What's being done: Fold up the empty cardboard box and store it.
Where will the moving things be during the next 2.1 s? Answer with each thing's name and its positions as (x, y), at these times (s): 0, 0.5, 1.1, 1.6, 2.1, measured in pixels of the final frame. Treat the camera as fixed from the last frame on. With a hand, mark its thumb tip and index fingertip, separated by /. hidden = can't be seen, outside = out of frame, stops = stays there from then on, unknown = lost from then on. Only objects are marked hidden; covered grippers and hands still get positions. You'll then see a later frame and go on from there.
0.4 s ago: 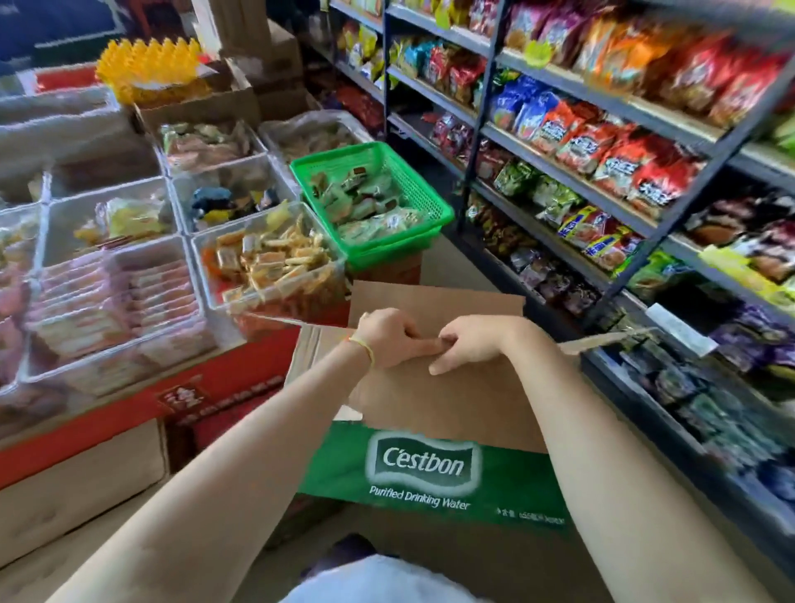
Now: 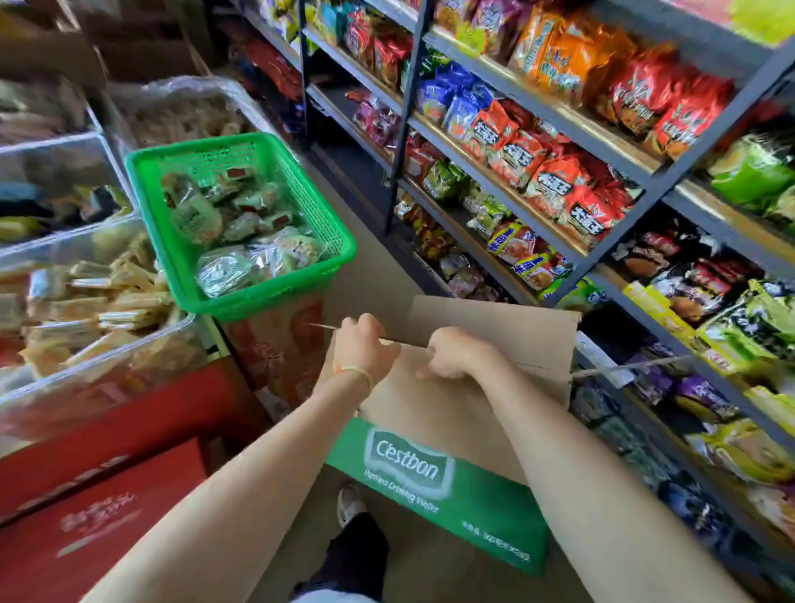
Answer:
green and brown C'estbon cardboard box: (447, 416) (492, 229) (425, 144) (421, 171) (364, 230)
left hand: (400, 347)/(382, 341) (440, 248)/(437, 259) (379, 146)/(369, 152) (418, 178)/(417, 186) (365, 265)/(369, 264)
right hand: (418, 374)/(434, 363) (444, 256)/(446, 264) (479, 205)/(452, 201) (436, 197)/(424, 196) (387, 254)/(379, 258)

